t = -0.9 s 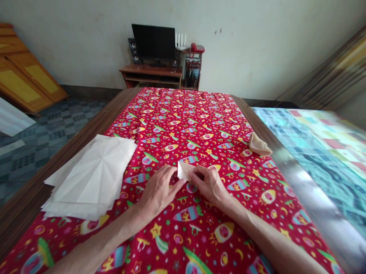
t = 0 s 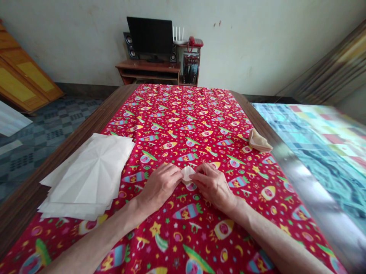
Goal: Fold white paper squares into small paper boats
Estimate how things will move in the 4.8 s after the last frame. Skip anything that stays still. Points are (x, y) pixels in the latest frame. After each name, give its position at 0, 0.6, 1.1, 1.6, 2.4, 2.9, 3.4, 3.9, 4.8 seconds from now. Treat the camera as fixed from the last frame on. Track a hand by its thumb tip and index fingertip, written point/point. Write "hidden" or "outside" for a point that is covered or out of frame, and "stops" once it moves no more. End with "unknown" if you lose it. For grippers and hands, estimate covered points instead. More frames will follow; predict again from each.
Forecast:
small folded paper boat: (188, 174) (188, 177) (188, 177) (188, 177) (187, 177) (190, 179) (192, 176) (190, 161) (193, 169)
left hand: (181, 177)/(183, 180) (181, 175)/(180, 180) (183, 176)/(181, 180) (182, 174)/(178, 177) (178, 169)/(179, 170) (188, 171)/(185, 173) (187, 168)/(187, 174) (172, 157)/(171, 159) (189, 184)/(195, 167)
right hand: (194, 178)/(190, 179) (195, 178)/(194, 180) (194, 176)/(195, 179) (193, 175)/(196, 179) (194, 176)/(199, 177) (194, 173)/(195, 172) (199, 166)/(198, 170) (209, 158)/(208, 162) (205, 165)/(206, 170)

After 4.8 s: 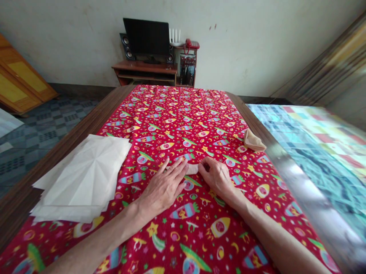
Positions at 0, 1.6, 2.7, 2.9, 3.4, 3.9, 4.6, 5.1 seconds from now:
small folded paper boat: (190, 169) (183, 170) (183, 178) (187, 181) (187, 182) (188, 177) (207, 163) (256, 135)
left hand: (186, 184)/(192, 167) (177, 170)/(176, 167) (180, 171)/(178, 178) (182, 173)/(185, 171) (184, 178)/(187, 172) (189, 169)/(186, 170) (188, 170)/(186, 159) (186, 174)/(190, 174)
right hand: (201, 165)/(202, 170) (192, 174)/(192, 167) (192, 176)/(193, 175) (191, 175)/(190, 178) (194, 177)/(195, 182) (196, 176)/(194, 168) (214, 162)/(209, 163) (265, 131)/(263, 133)

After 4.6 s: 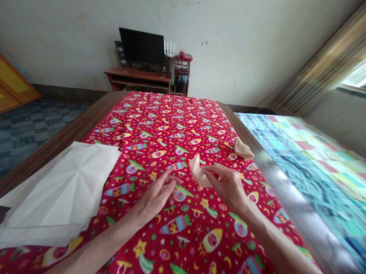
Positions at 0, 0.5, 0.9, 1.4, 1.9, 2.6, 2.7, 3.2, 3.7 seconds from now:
small folded paper boat: (199, 172) (244, 144) (244, 144) (243, 145) (243, 144) (244, 145) (243, 145) (244, 144) (234, 146)
left hand: (179, 180)/(178, 167) (178, 184)/(182, 183) stops
right hand: (206, 171)/(201, 171) (252, 140)/(251, 141) (251, 142)/(249, 143) (249, 142)/(247, 142) (251, 141)/(250, 141) (251, 144)/(248, 143) (250, 144)/(248, 143) (252, 143)/(250, 143) (239, 146)/(237, 147)

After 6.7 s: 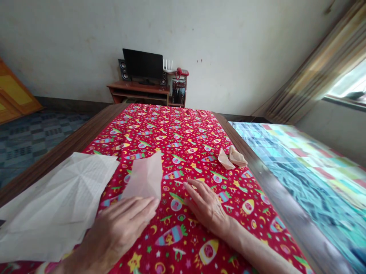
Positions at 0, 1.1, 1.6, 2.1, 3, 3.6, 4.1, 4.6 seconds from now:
creased white paper sheet: hidden (173, 209) (172, 197) (172, 190) stops
right hand: (188, 200)/(183, 186) (197, 216)/(186, 213) (195, 208)/(192, 213) (189, 192)/(197, 201) (189, 191)/(195, 200) (190, 190)/(192, 191) (178, 231)/(176, 199) (189, 221)/(183, 201)

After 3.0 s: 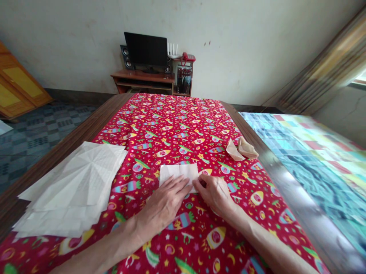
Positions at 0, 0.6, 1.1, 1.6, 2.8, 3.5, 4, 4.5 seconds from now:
creased white paper sheet: (179, 178) (179, 178) (180, 178) (179, 179) (181, 179) (179, 178) (180, 187) (184, 190)
left hand: (181, 195)/(193, 186) (186, 202)/(194, 185) (183, 206)/(190, 187) (166, 214)/(173, 195) (172, 197)/(171, 174) (163, 191)/(171, 189) (171, 200)/(180, 184) (168, 201)/(178, 199)
right hand: (197, 181)/(202, 189) (197, 180)/(199, 181) (186, 218)/(184, 188) (197, 209)/(191, 191) (183, 205)/(175, 195) (180, 198)/(176, 191) (191, 196)/(183, 194) (203, 194)/(195, 191)

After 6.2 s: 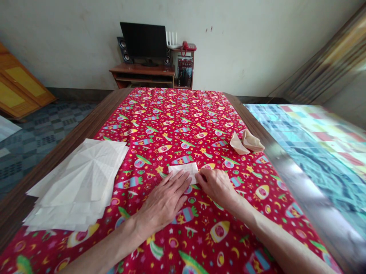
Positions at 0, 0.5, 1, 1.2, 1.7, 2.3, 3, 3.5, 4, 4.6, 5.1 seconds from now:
creased white paper sheet: (184, 174) (184, 174) (183, 175) (183, 175) (183, 175) (183, 175) (184, 175) (194, 158) (187, 174) stops
left hand: (186, 197)/(194, 180) (186, 196)/(194, 181) (185, 194)/(193, 178) (183, 195)/(190, 180) (170, 204)/(181, 187) (165, 202)/(174, 187) (164, 200)/(174, 187) (166, 175)/(178, 157) (181, 193)/(182, 196) (180, 182)/(174, 190) (179, 181)/(174, 188)
right hand: (198, 174)/(203, 181) (199, 174)/(201, 179) (190, 194)/(188, 171) (192, 193)/(189, 171) (198, 206)/(191, 183) (204, 195)/(196, 183) (200, 179)/(200, 178) (206, 174)/(204, 176) (194, 192)/(193, 195) (199, 200)/(191, 191) (200, 200)/(193, 188)

